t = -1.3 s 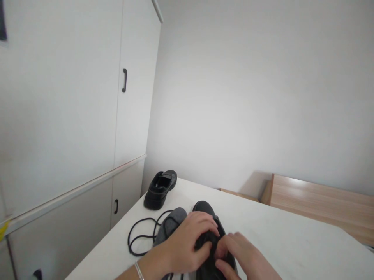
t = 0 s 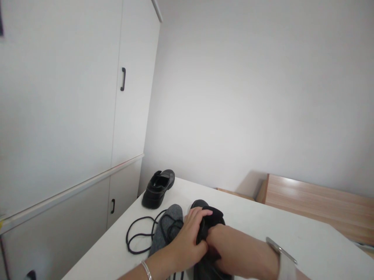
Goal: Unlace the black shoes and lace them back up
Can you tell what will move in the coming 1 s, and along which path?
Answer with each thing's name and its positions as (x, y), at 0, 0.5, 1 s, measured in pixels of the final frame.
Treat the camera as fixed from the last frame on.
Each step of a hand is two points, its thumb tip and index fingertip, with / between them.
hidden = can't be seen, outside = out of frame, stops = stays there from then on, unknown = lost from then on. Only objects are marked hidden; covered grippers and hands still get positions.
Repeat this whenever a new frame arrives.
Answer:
left hand: (201, 249)/(213, 216) (200, 238)/(213, 218) (197, 213)/(211, 216)
right hand: (222, 255)/(219, 263) (224, 263)/(217, 260) (220, 229)/(202, 221)

